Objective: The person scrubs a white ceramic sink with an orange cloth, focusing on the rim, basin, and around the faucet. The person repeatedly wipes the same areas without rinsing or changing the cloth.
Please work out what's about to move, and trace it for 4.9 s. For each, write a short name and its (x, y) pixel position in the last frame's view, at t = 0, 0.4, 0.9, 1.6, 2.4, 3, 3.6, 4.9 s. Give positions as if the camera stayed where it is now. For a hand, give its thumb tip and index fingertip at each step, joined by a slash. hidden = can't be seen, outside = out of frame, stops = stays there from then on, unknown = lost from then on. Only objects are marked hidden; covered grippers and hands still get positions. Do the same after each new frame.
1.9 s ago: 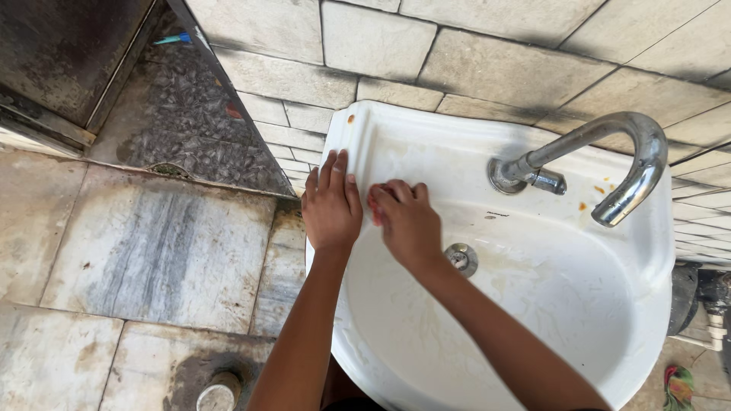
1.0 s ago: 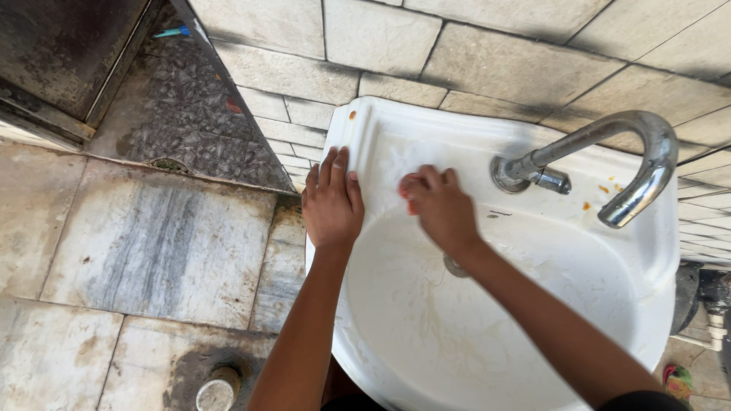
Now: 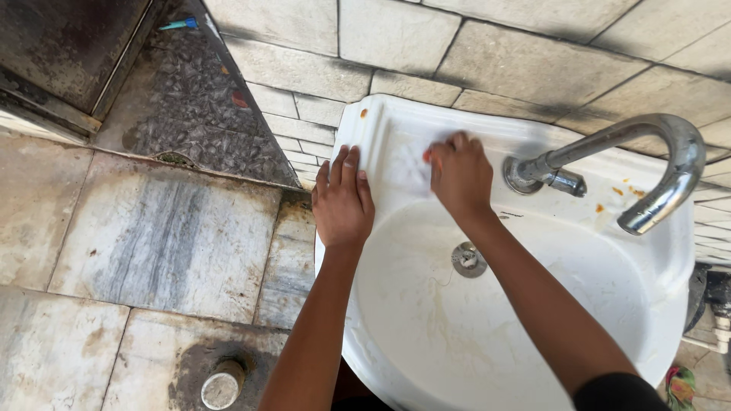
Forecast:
orange cloth: (433, 159) (435, 162) (428, 145) (381, 206) (450, 152) (424, 175) (510, 201) (442, 198)
left hand: (360, 172)/(353, 148) (358, 172)/(353, 147) (359, 170)/(354, 146) (358, 170)/(353, 145) (381, 178)/(352, 147) stops
right hand: (428, 156)/(423, 159) (435, 163)/(426, 161) (428, 145)/(428, 144) (381, 210)/(377, 198) (441, 152)/(444, 140) (435, 190)/(435, 172) (511, 207)/(512, 185) (454, 209)/(446, 187)

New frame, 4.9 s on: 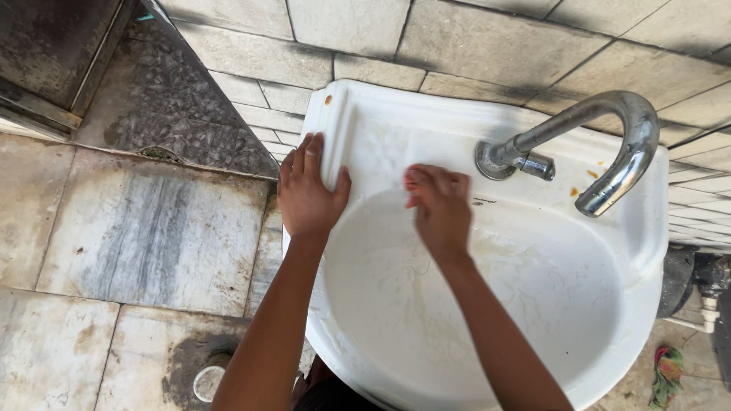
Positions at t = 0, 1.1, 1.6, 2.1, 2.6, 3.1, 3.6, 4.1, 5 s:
orange cloth: (410, 184) (378, 177) (409, 168) (387, 171) (366, 174) (390, 163) (395, 143) (383, 131) (363, 136)
left hand: (342, 168)/(317, 134) (339, 168)/(313, 134) (332, 156)/(313, 132) (334, 157)/(313, 133) (329, 165)/(313, 132) (326, 171)/(313, 133) (327, 171)/(314, 135) (325, 172)/(313, 134) (328, 164)/(314, 138)
right hand: (423, 194)/(413, 172) (391, 193)/(386, 171) (410, 186)/(406, 162) (371, 155)/(365, 151) (373, 172)/(368, 160) (386, 167)/(382, 157) (388, 153)/(385, 141) (389, 143)/(387, 132) (372, 147)/(368, 140)

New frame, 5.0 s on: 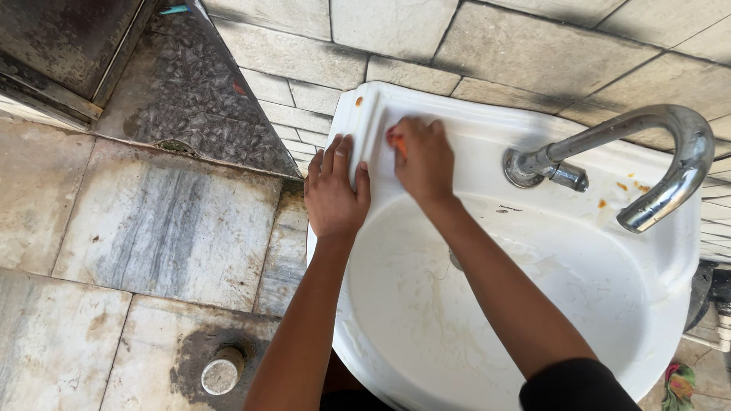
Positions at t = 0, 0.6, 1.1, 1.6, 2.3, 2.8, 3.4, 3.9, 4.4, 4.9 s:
orange cloth: (396, 142) (381, 216) (380, 202) (379, 196) (370, 105) (484, 119) (469, 112) (500, 117) (511, 126) (503, 138)
left hand: (359, 167)/(346, 140) (351, 164)/(346, 138) (346, 160)/(346, 136) (344, 160)/(344, 138) (355, 162)/(344, 144) (367, 168)/(345, 141) (369, 170)/(347, 139) stops
right hand: (404, 153)/(401, 146) (376, 222)/(372, 215) (379, 189)/(375, 174) (375, 195)/(369, 183) (372, 101)/(368, 82) (483, 128)/(482, 95) (465, 133)/(468, 107) (494, 135)/(508, 107) (515, 129)/(519, 103) (507, 127)/(507, 102)

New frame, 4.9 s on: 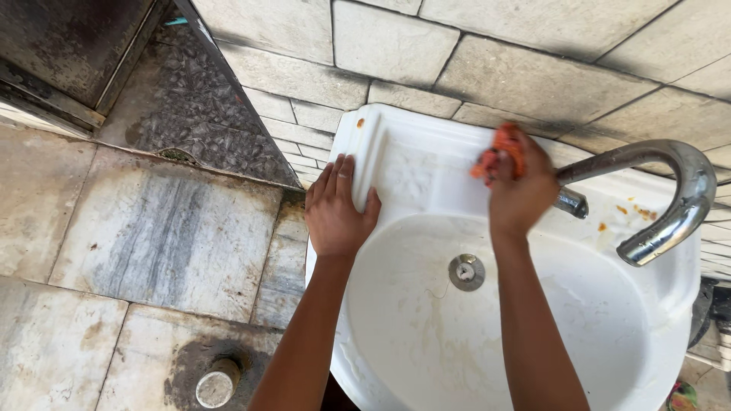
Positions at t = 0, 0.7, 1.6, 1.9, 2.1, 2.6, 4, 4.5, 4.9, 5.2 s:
orange cloth: (499, 154) (458, 136) (499, 150) (389, 129) (494, 159) (434, 153) hidden (589, 226) (576, 224) (626, 205)
left hand: (369, 188)/(348, 157) (366, 185)/(346, 156) (365, 185)/(345, 155) (366, 185)/(344, 155) (366, 185)/(345, 156) (367, 185)/(346, 154) (429, 189)/(433, 169) (487, 224)/(497, 176) (483, 224)/(498, 173) (477, 225)/(488, 171)
right hand: (504, 143)/(504, 118) (467, 135)/(483, 124) (508, 139)/(518, 124) (401, 132)/(407, 118) (496, 146)/(506, 132) (442, 173)/(435, 154) (602, 247)/(618, 223) (600, 234)/(605, 221) (591, 232)/(595, 218) (625, 223)/(638, 205)

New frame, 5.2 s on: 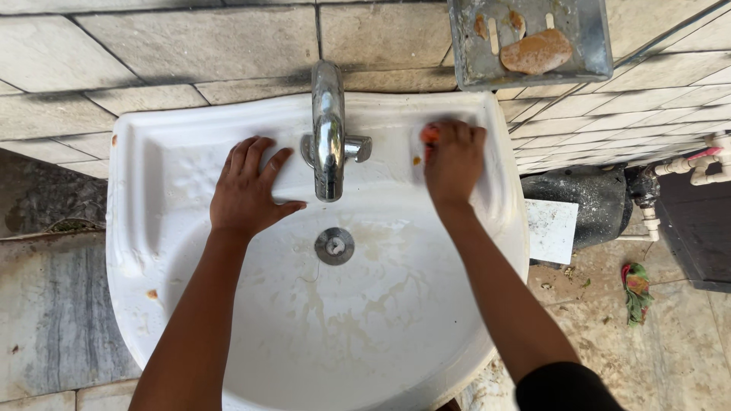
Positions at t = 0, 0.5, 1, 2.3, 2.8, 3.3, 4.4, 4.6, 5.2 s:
orange cloth: (429, 138) (409, 154) (442, 184) (460, 141) (468, 162) (463, 168) (464, 139) (445, 176) (459, 162)
left hand: (303, 206)/(287, 151) (303, 206)/(285, 149) (426, 203)/(402, 172) (449, 162)/(456, 135) (464, 169)/(463, 158) (468, 168)/(453, 165) (455, 154)/(458, 128) (440, 189)/(439, 162) (455, 175)/(455, 155)
right hand: (438, 155)/(437, 134) (425, 158)/(421, 146) (449, 174)/(434, 167) (480, 166)/(491, 135) (477, 175)/(487, 140) (473, 180)/(492, 139) (469, 181)/(487, 145) (468, 180)/(484, 145) (467, 184)/(481, 147)

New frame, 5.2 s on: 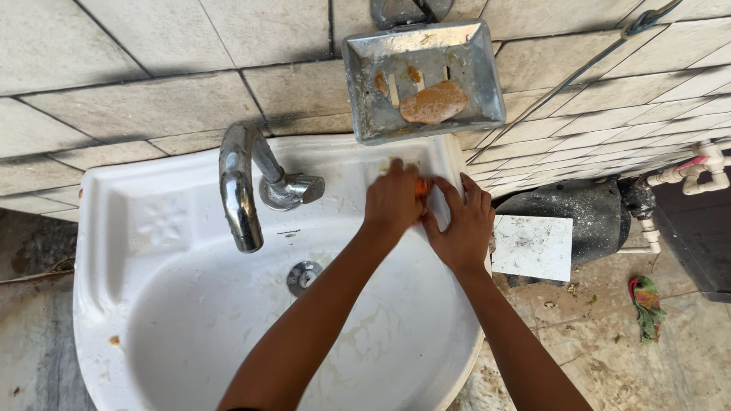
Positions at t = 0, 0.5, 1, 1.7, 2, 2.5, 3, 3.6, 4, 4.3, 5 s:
orange cloth: (420, 191) (424, 180) (419, 187) (424, 176) (383, 199) (389, 186) (393, 206) (401, 187) (404, 206) (420, 188) (412, 212)
left hand: (417, 204)/(416, 184) (420, 191)/(416, 174) (416, 200)/(410, 183) (423, 184)/(420, 160) (371, 199)/(368, 182) (373, 179)/(370, 170) (382, 205)/(376, 189) (386, 165)/(386, 170) (396, 201)/(386, 193) (417, 183)/(410, 173) (400, 208)/(394, 200)
right hand: (426, 215)/(435, 178) (426, 212)/(440, 177) (424, 212)/(438, 181) (430, 213)/(453, 175) (423, 210)/(440, 176) (423, 213)/(438, 180) (424, 214)/(436, 181) (424, 213)/(438, 182) (425, 211)/(438, 182) (426, 212)/(439, 183) (434, 200)/(455, 165)

